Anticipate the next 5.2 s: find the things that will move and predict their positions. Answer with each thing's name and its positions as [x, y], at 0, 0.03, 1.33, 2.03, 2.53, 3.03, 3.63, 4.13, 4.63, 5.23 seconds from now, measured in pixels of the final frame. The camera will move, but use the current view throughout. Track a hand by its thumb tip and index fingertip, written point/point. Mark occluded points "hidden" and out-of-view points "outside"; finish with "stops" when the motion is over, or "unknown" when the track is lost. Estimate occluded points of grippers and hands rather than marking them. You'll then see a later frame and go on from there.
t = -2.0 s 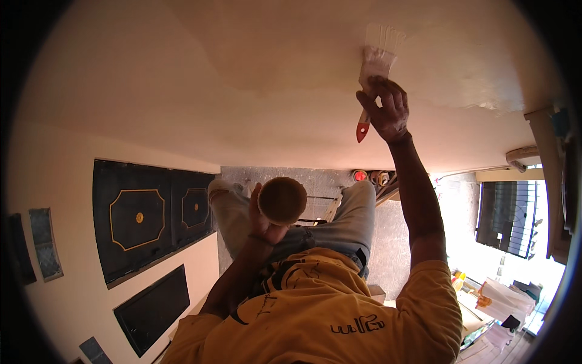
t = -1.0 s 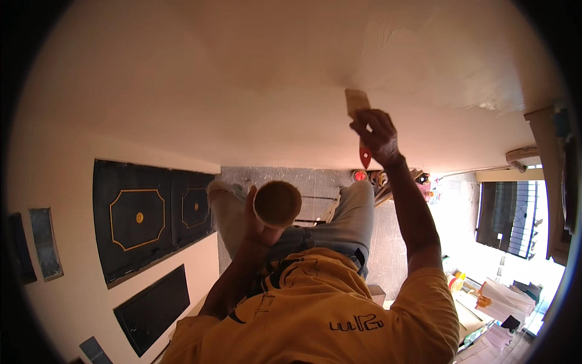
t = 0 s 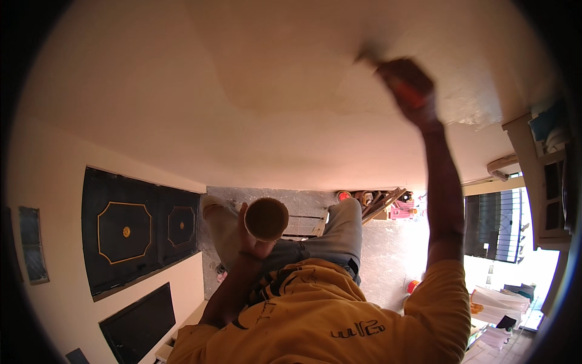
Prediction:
paintbrush with red-tipped handle: [389, 76] [409, 62] [426, 62] [539, 69] [312, 119] [347, 60] [294, 124] [339, 69] [338, 78] [387, 11]
small white paint container: [266, 219] [266, 220] [259, 228] [259, 226] [263, 242] [262, 235] [259, 242] [261, 236] [261, 233] [257, 225]
left hand: [243, 210]/[265, 200] [243, 210]/[265, 201] [241, 213]/[262, 208] [246, 212]/[268, 206] [239, 221]/[264, 215] [238, 217]/[263, 208] [231, 223]/[253, 213] [233, 219]/[256, 209] [233, 217]/[256, 206] [233, 212]/[255, 204]
right hand: [385, 80]/[381, 73] [400, 66]/[398, 59] [415, 75]/[410, 65] [504, 42]/[510, 45] [310, 134]/[311, 131] [340, 63]/[341, 60] [294, 140]/[292, 137] [335, 70]/[329, 67] [332, 89]/[329, 85] [366, 22]/[361, 17]

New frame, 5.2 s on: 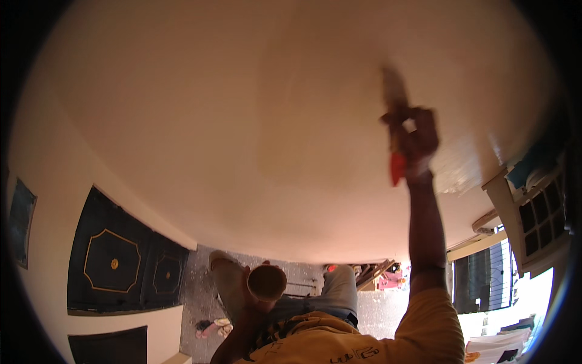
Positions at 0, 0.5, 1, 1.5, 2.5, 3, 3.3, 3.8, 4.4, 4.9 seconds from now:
paintbrush with red-tipped handle: [397, 118] [345, 224] [371, 225] [319, 268] [300, 270] [316, 261] [291, 270] [305, 268] [319, 239] [505, 50]
small white paint container: [266, 282] [263, 277] [278, 263] [283, 268] [282, 271] [282, 269] [282, 269] [283, 268] [285, 253] [281, 262]
left hand: [245, 268]/[267, 264] [242, 268]/[262, 263] [258, 252]/[275, 249] stops
right hand: [381, 126]/[379, 124] [344, 223]/[347, 219] [378, 230]/[381, 220] [311, 271]/[316, 265] [294, 276]/[297, 265] [308, 267]/[314, 256] [287, 273]/[288, 265] [299, 270]/[304, 262] [331, 234]/[325, 232] [495, 46]/[504, 42]

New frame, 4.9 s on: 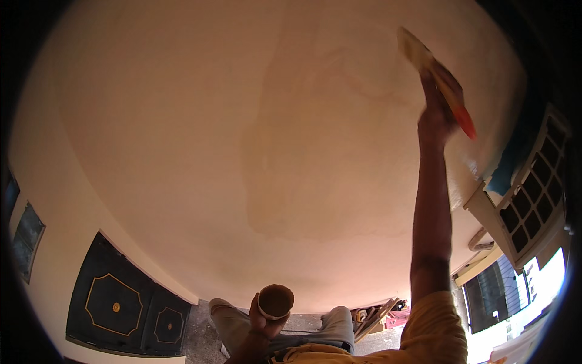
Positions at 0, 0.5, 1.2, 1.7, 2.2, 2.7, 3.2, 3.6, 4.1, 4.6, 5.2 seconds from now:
paintbrush with red-tipped handle: [434, 77] [364, 152] [357, 125] [336, 133] [314, 141] [289, 187] [273, 217] [285, 144] [273, 222] [297, 174] [289, 261]
small white paint container: [275, 302] [273, 308] [279, 307] [273, 308] [272, 311] [271, 308] [271, 316] [261, 319] [262, 325] [259, 330] [258, 334]
left hand: [259, 294]/[273, 290] [255, 300]/[271, 296] [257, 299]/[275, 295] [253, 298]/[271, 293] [253, 301]/[268, 297] [251, 299]/[270, 294] [245, 308]/[266, 303] [237, 311]/[254, 306] [236, 317]/[253, 310] [231, 321]/[248, 313] [231, 322]/[249, 315]
right hand: [424, 78]/[431, 70] [363, 148]/[361, 143] [361, 126]/[352, 121] outside [321, 142]/[314, 137] outside [277, 227]/[274, 224] [281, 150]/[278, 141] [276, 226]/[271, 227] [292, 177]/[287, 174] [291, 264]/[288, 263]

